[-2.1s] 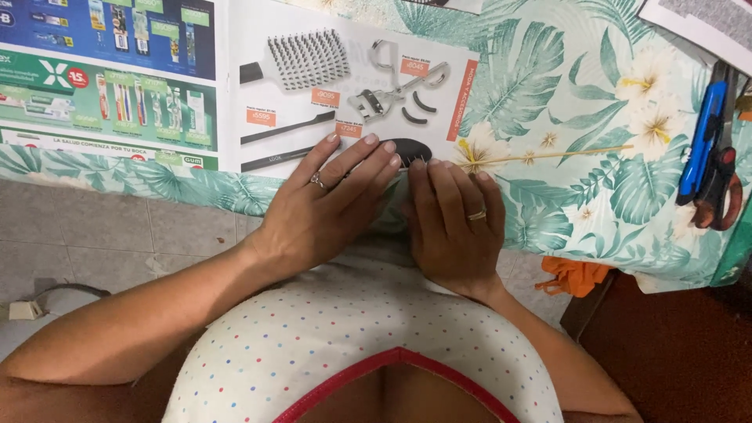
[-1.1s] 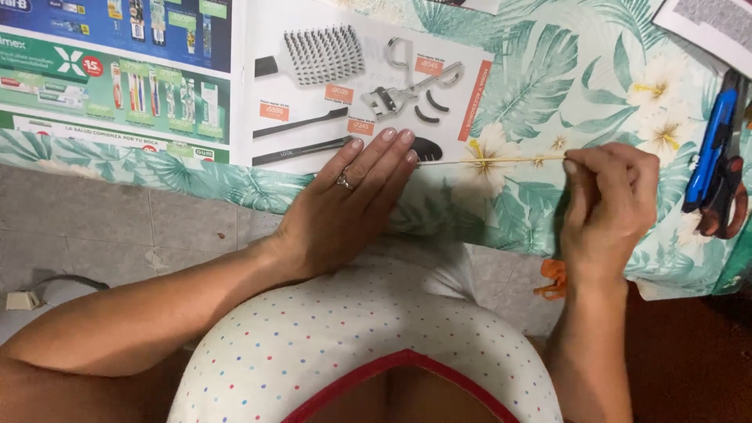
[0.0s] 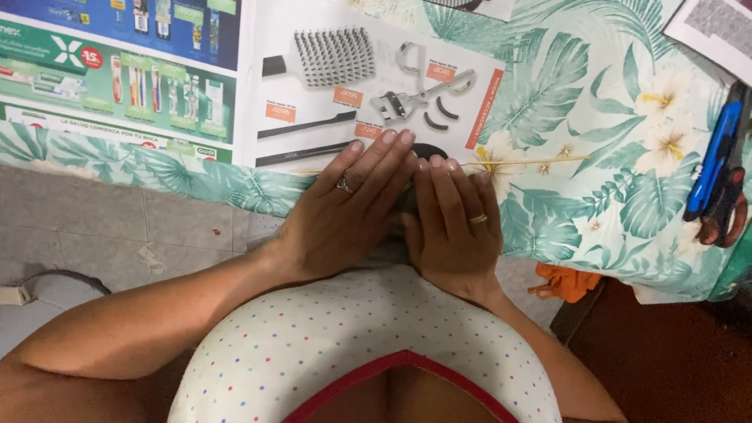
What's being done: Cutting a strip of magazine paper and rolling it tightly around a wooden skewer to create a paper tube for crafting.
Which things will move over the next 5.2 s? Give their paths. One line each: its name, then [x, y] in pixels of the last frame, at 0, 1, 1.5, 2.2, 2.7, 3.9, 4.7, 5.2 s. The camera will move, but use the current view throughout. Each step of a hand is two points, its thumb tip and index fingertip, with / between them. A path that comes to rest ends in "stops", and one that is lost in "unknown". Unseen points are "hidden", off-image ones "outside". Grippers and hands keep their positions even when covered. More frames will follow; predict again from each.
wooden skewer: [444, 165] [455, 159] [454, 155] [452, 143] [457, 140] [420, 139] [417, 127] [412, 120]
left hand: [411, 205]/[415, 151] [397, 213]/[398, 152] [397, 210]/[393, 139] [396, 195]/[391, 120] [377, 190]/[377, 115] [375, 180]/[378, 111] [358, 161]/[369, 103] [322, 152]/[332, 93]
right hand: [409, 215]/[419, 167] [407, 205]/[413, 160] [396, 202]/[404, 155] [400, 191]/[398, 142] [407, 187]/[388, 146] [391, 189]/[392, 145] [370, 180]/[379, 133] [364, 167]/[374, 122]

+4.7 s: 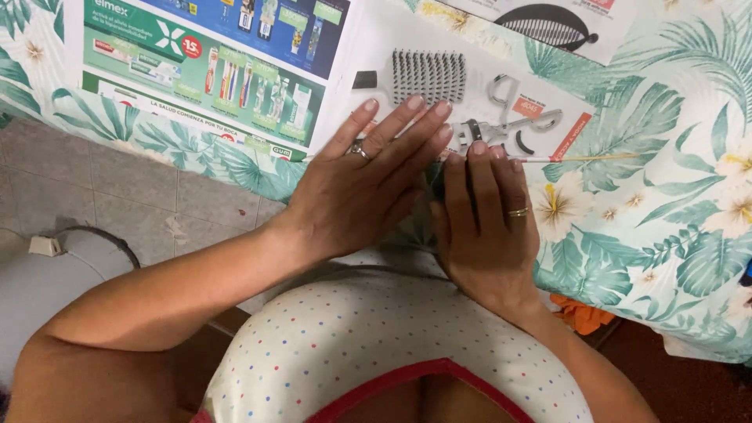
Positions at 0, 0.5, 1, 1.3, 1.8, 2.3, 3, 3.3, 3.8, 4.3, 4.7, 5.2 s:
magazine strip with toothbrush and hairbrush ads: [331, 85] [335, 84] [332, 80] [332, 80] [330, 75] [325, 69] [332, 58] [321, 55] [265, 86] [175, 73] [183, 62] [193, 57]
wooden skewer: [493, 160] [491, 153] [491, 144] [489, 141] [486, 131] [488, 117] [492, 106] [476, 110] [420, 146] [359, 179] [367, 198] [346, 187]
left hand: [423, 182]/[447, 128] [387, 167]/[414, 114] [367, 162]/[401, 104] [370, 160]/[401, 97] [382, 143]/[403, 77] [387, 130]/[406, 54] [387, 95]/[403, 11] [381, 101]/[352, 8] [307, 158]/[287, 140] [196, 117]/[193, 113] [171, 106]/[171, 115] [179, 99]/[178, 96]
right hand: [437, 204]/[453, 159] [435, 192]/[453, 150] [430, 185]/[440, 145] [420, 184]/[440, 138] [418, 171]/[432, 129] [406, 159]/[419, 120] [421, 123]/[415, 104] [425, 96]/[421, 112] [395, 130]/[391, 131] [420, 208]/[451, 184] [482, 229]/[483, 232] [466, 240]/[455, 233]

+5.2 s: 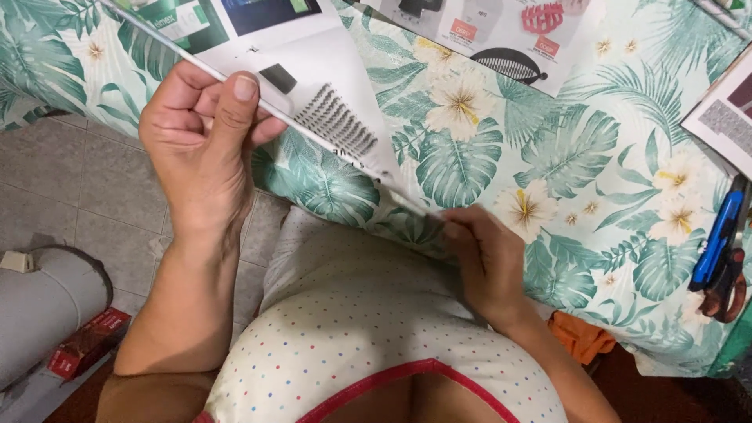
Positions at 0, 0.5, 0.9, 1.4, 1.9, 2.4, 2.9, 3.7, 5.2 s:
magazine strip with toothbrush and hairbrush ads: [253, 53] [250, 44] [248, 36] [259, 38] [281, 51] [301, 78] [313, 46] [322, 60] [365, 74]
wooden skewer: [358, 166] [348, 157] [351, 151] [353, 147] [342, 154] [341, 166] [353, 136] [356, 154] [391, 151]
left hand: [245, 78]/[239, 79] [240, 70]/[234, 74] [239, 66]/[231, 69] [245, 66]/[237, 73] [250, 81]/[248, 71] [260, 85]/[272, 42] [279, 56]/[280, 41] [280, 68]/[289, 47] [343, 96]/[320, 104]
right hand: [452, 223]/[443, 217] [466, 226]/[452, 226] [465, 226]/[464, 209] [458, 215]/[453, 228] [448, 230]/[443, 234] [425, 260]/[440, 265] [460, 229]/[445, 221] [446, 240]/[449, 247] [484, 226]/[473, 222]

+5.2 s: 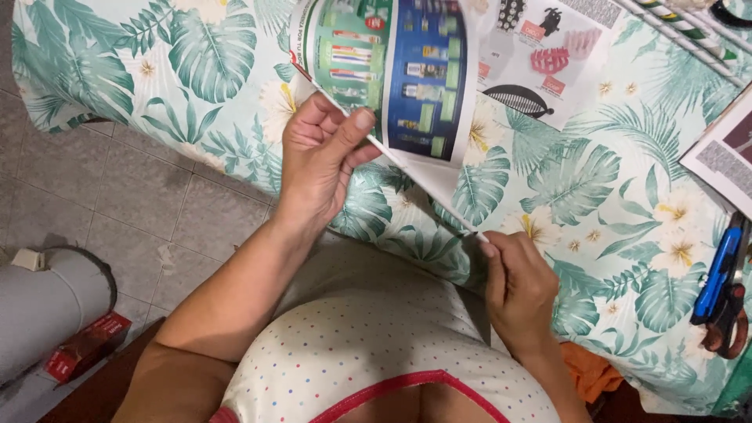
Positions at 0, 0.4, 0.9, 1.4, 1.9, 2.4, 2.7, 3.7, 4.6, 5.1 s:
magazine strip with toothbrush and hairbrush ads: [388, 100] [387, 104] [388, 116] [369, 99] [387, 80] [343, 132] [376, 138] [354, 137] [358, 112] [360, 108]
wooden skewer: [405, 170] [405, 174] [404, 175] [445, 186] [537, 226] [741, 216] [640, 189] stops
left hand: [367, 118]/[346, 124] [366, 118]/[349, 99] [347, 107]/[319, 108] [323, 88]/[310, 66] [385, 136]/[391, 139] [405, 188]/[417, 166] [437, 178]/[438, 182] [410, 186]/[425, 125] [424, 189]/[472, 163] [485, 229]/[498, 142]
right hand: [490, 245]/[479, 240] [478, 250]/[481, 244] [486, 253]/[478, 244] [519, 241]/[538, 222] [617, 242]/[612, 237] [722, 285]/outside [516, 221]/[553, 190] [431, 251]/[418, 235] [433, 239]/[449, 214] [493, 237]/[494, 216]

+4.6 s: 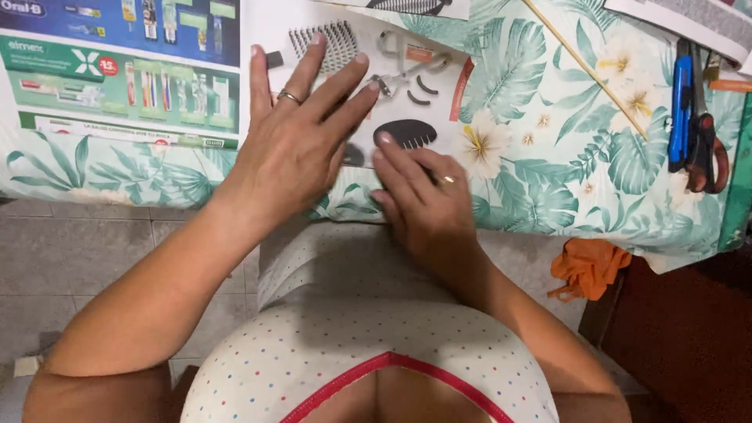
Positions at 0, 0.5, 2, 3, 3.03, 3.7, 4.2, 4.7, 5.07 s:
magazine strip with toothbrush and hairbrush ads: [247, 82] [250, 66] [248, 87] [262, 70] [266, 64] [235, 85] stops
left hand: [341, 136]/[377, 87] [421, 154]/[399, 52] [325, 135]/[319, 77] [203, 75]/outside [228, 98]/outside outside unknown
right hand: [371, 186]/[374, 152] [424, 157]/[419, 134] [389, 168]/[419, 61] [485, 166]/[493, 84] [497, 161]/[497, 83] outside unknown

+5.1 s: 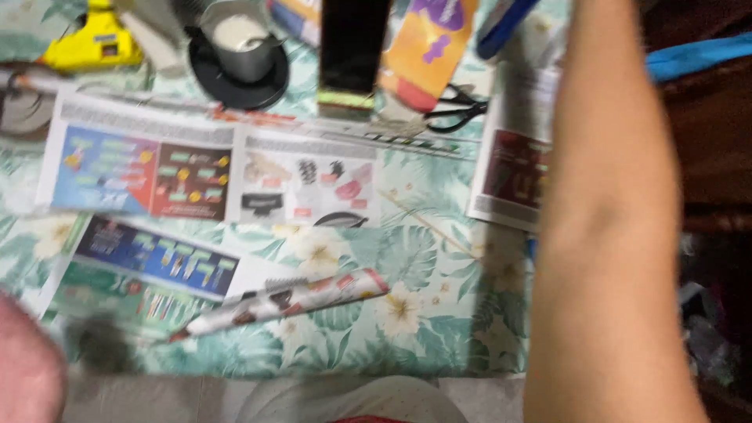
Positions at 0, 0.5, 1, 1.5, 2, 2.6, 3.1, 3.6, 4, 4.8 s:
magazine strip with toothbrush and hairbrush ads: [223, 294] [223, 294] [223, 294] [202, 284] [224, 276] [231, 288] [275, 307] [281, 295] [287, 292] [276, 291]
magazine strip with hair clip ads: [233, 170] [233, 170] [233, 170] [233, 170] [233, 170] [233, 170] [233, 170] [233, 170] [233, 170] [249, 212]
left hand: outside [187, 347]/[226, 176] [168, 295]/[141, 256] [223, 325]/[181, 257] [226, 332]/[166, 254] [200, 317]/[156, 259] [110, 321]/[104, 273] [298, 328]/[288, 273] [304, 345]/[286, 263] [258, 334]/[233, 263]
right hand: [492, 69]/[500, 57] [341, 236]/[349, 207] [266, 376]/[216, 369] [184, 342]/[186, 280] [177, 270]/[210, 215] [304, 301]/[332, 243] [358, 333]/[391, 283] [386, 324]/[424, 271] [237, 371]/[260, 314] [341, 320]/[351, 258]

